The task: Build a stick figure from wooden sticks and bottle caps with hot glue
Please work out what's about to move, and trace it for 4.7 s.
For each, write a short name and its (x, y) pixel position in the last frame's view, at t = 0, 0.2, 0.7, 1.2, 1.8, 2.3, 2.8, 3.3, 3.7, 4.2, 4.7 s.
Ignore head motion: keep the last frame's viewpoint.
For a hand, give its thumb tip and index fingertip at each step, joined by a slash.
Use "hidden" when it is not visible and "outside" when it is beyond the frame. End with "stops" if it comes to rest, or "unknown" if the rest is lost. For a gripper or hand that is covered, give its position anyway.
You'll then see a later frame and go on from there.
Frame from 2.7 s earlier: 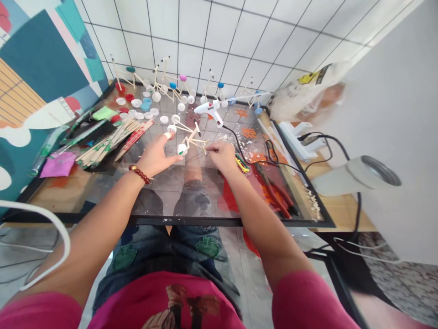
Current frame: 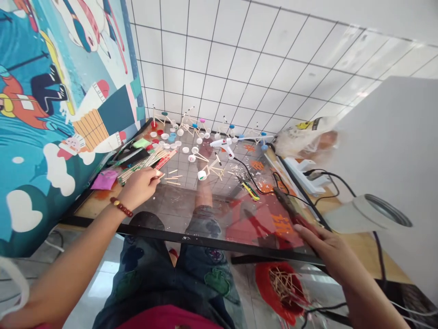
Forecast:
red-handled pliers: (293, 214) (311, 214) (291, 234) (251, 236) (249, 216) (237, 230) (234, 247) (233, 248) (235, 226) (239, 180) (230, 191)
short wooden stick: hidden hidden hidden (186, 183) (225, 231) (212, 231) (213, 235) hidden hidden hidden hidden
left hand: (160, 179)/(162, 181) (169, 171)/(168, 172) (167, 177)/(168, 178) (190, 185)/(190, 178) (219, 231)/(224, 235) (220, 232)/(220, 230) (222, 237)/(221, 236) (165, 176)/(162, 177) (182, 178)/(181, 180) (216, 177)/(215, 174) (209, 188)/(208, 187)
right hand: (297, 225)/(298, 234) (312, 235)/(309, 232) (308, 274)/(301, 285) (250, 271)/(245, 276) (230, 232)/(229, 233) (236, 259)/(227, 241) (249, 288)/(228, 254) (245, 290)/(226, 257) (247, 261)/(233, 235) (238, 199)/(232, 185) (235, 210)/(227, 197)

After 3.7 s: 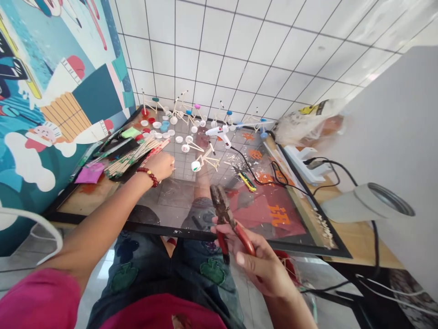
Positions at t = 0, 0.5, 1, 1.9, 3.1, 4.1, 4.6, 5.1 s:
red-handled pliers: (227, 221) (231, 173) (224, 185) (235, 189) (234, 195) (237, 196) (236, 196) (246, 203)
short wooden stick: hidden hidden hidden hidden hidden hidden (189, 179) (212, 208)
short wooden stick: (149, 174) (149, 174) (149, 174) hidden (149, 183) (136, 186) stops
left hand: (174, 170)/(172, 172) (207, 169)/(207, 165) (200, 180)/(200, 179) (167, 163)/(166, 165) (144, 184)/(146, 185) (150, 163)/(147, 166) (190, 185)/(192, 182) (219, 208)/(220, 210)
right hand: (237, 258)/(223, 230) (230, 191)/(225, 177) (227, 204)/(219, 189) (234, 211)/(229, 196) (241, 209)/(233, 202) (243, 210)/(239, 202) (240, 207)/(240, 203) (213, 197)/(211, 195)

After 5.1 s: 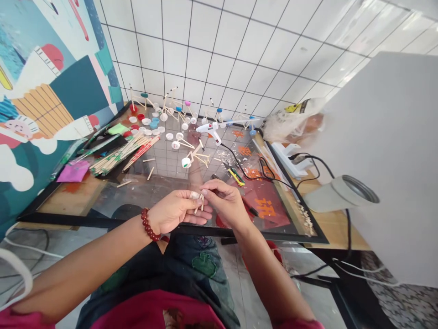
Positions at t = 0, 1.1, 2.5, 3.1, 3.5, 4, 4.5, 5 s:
short wooden stick: (201, 202) (195, 198) (190, 198) (190, 191) (191, 189) (191, 196) (193, 195) (199, 192)
short wooden stick: (151, 173) (151, 173) (151, 173) (151, 173) (151, 173) (159, 175) (168, 178) (196, 190)
left hand: (207, 202)/(208, 204) (202, 203)/(201, 207) (195, 201)/(195, 204) (198, 192)/(196, 194) (197, 191)/(196, 193) (174, 180)/(172, 185) (168, 180)/(167, 183) (202, 193)/(196, 195)
right hand: (201, 192)/(199, 190) (197, 205)/(192, 189) (192, 207)/(186, 189) (190, 202)/(193, 178) (186, 204)/(193, 178) (187, 203)/(190, 184) (188, 202)/(193, 182) (192, 200)/(197, 181)

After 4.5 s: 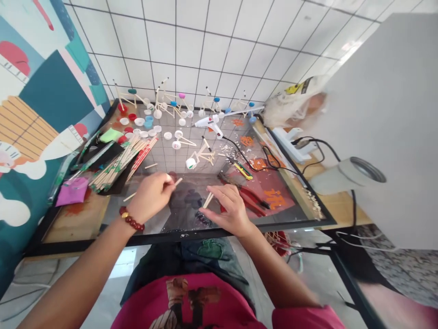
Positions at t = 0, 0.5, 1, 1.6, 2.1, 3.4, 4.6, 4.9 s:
short wooden stick: (177, 183) (209, 194) (206, 199) (205, 203) (207, 202) (207, 198) hidden hidden
short wooden stick: (129, 196) (129, 196) (129, 196) (134, 193) (190, 195) (186, 182) stops
left hand: (177, 186)/(176, 190) (218, 199)/(210, 199) (219, 206)/(208, 209) (135, 192)/(138, 189) (198, 196)/(195, 191) (209, 188)/(210, 195) (214, 196)/(210, 200) (211, 198)/(213, 204)
right hand: (202, 207)/(206, 188) (207, 205)/(210, 186) (203, 219)/(207, 185) (203, 213)/(204, 194) (205, 213)/(207, 191) (204, 207)/(207, 187) (202, 206)/(204, 181) (205, 204)/(207, 186)

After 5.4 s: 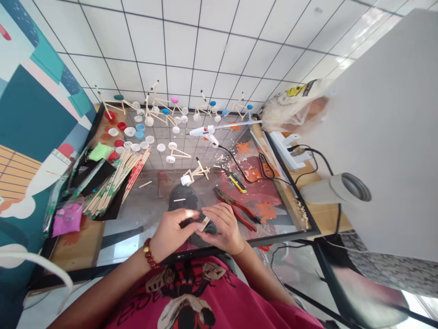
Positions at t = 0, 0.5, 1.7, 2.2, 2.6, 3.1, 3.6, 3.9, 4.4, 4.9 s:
stick figure with white bottle cap: (194, 175) (194, 174) (188, 153) stops
short wooden stick: (205, 223) (202, 222) (203, 220) (202, 219) (185, 187) (183, 192) (179, 188) (181, 189) (170, 184) (170, 182)
short wooden stick: hidden (201, 220) (202, 219) (201, 217) (182, 187) (183, 189) (184, 191) (185, 191) (187, 193) (184, 187)
left hand: (199, 220)/(200, 216) (190, 187)/(188, 168) (184, 163)/(182, 152) (182, 173)/(183, 172) (169, 170)/(177, 170) (184, 191)/(183, 195) (181, 187)/(181, 186) (184, 192)/(183, 191) (171, 184)/(174, 184) (184, 187)/(184, 192)
right hand: (199, 230)/(201, 214) (198, 229)/(201, 210) (199, 229)/(202, 208) (199, 223)/(201, 205) (182, 197)/(182, 180) (179, 199)/(179, 182) (178, 204)/(182, 182) (189, 187)/(182, 179) (193, 189)/(189, 190) (201, 186)/(201, 185)

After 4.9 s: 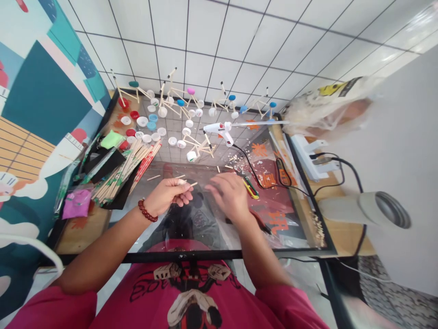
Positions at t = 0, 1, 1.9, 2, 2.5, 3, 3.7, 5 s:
red-handled pliers: (259, 221) (224, 215) (211, 209) (210, 209) (209, 209) (208, 215) (211, 217) (214, 209)
short wooden stick: (192, 186) (189, 189) (195, 199) (194, 199) (191, 204) (190, 206) (189, 209) hidden
left hand: (193, 186)/(192, 191) (192, 191)/(197, 189) (198, 200)/(200, 205) (198, 201)/(200, 205) (201, 199)/(198, 208) (203, 201)/(199, 210) (204, 203)/(199, 212) (203, 199)/(199, 208)
right hand: (210, 187)/(210, 186) (227, 237)/(220, 227) (216, 234)/(208, 219) (215, 234)/(207, 220) (219, 230)/(213, 214) (224, 244)/(208, 214) (234, 252)/(218, 232) (221, 225)/(213, 211)

